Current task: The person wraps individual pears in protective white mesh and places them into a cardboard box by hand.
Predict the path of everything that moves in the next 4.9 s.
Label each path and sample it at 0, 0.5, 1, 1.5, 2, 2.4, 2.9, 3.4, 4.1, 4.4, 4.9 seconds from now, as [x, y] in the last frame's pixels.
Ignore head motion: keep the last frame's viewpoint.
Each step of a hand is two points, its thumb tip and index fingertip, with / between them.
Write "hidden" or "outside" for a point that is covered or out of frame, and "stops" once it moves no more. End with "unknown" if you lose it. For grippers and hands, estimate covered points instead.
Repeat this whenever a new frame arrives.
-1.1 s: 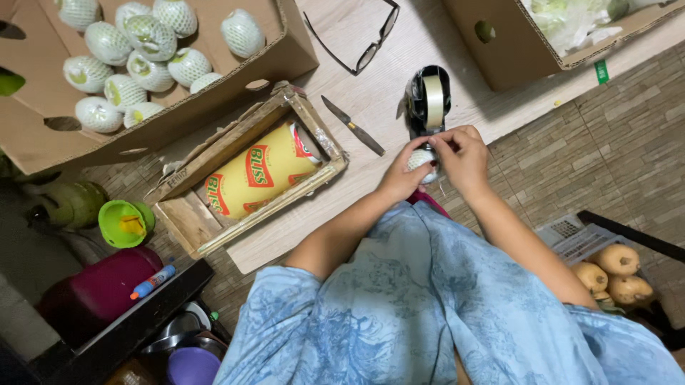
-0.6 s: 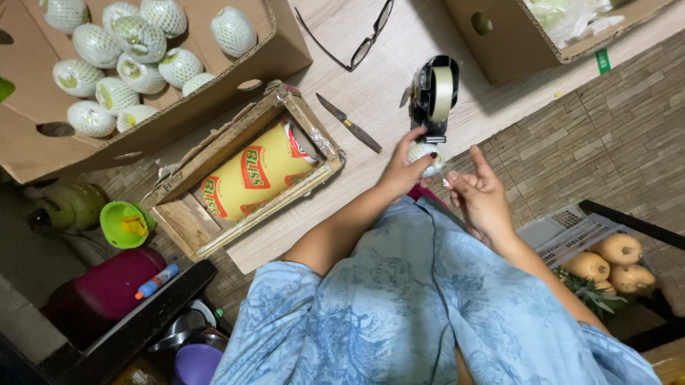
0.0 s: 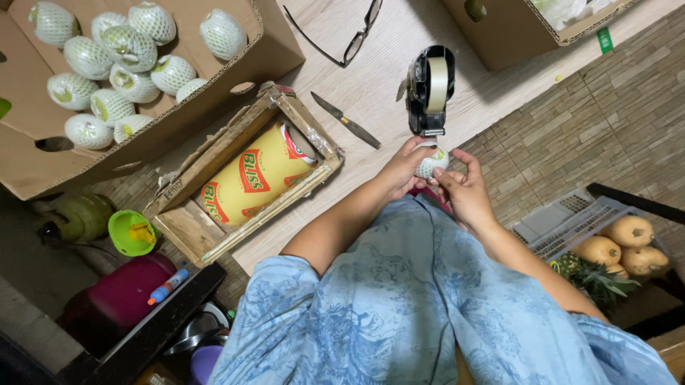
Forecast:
green pear in white foam mesh: [431, 163] [425, 159] [418, 164] [416, 167] [416, 169] [413, 188] [408, 219] [412, 239] [424, 207] [414, 203] [405, 171]
left hand: [436, 147]/[434, 140] [437, 155]/[430, 142] [430, 160]/[423, 146] [429, 164]/[420, 149] [428, 180]/[423, 153] [435, 225]/[414, 140] [434, 241]/[437, 192] [431, 279]/[422, 176] [427, 232]/[434, 191] [427, 222]/[429, 166] [414, 191]/[403, 144]
right hand: [435, 169]/[453, 153] [429, 170]/[444, 159] [441, 133]/[426, 142] [416, 142]/[421, 145] [422, 150]/[427, 140] [425, 215]/[442, 174] [438, 216]/[443, 206] [505, 266]/[489, 230] [459, 151]/[456, 195] [428, 162]/[442, 196] [419, 187]/[433, 158]

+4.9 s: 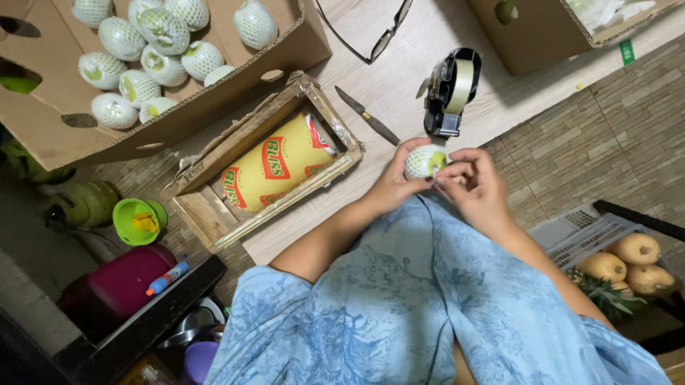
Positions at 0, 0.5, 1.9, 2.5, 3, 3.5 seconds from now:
green pear in white foam mesh: [426, 163] [437, 155] [448, 154] [439, 162] [436, 160] [411, 167]
left hand: [434, 183]/[424, 137] [450, 156]/[444, 115] [444, 135]/[447, 132] [448, 154]/[440, 146] [448, 155]/[442, 141] [414, 158]/[421, 145]
right hand: [440, 178]/[456, 150] [443, 126]/[451, 123] [450, 164]/[468, 155] [442, 134]/[438, 141] [431, 144]/[436, 138] [438, 154]/[442, 150]

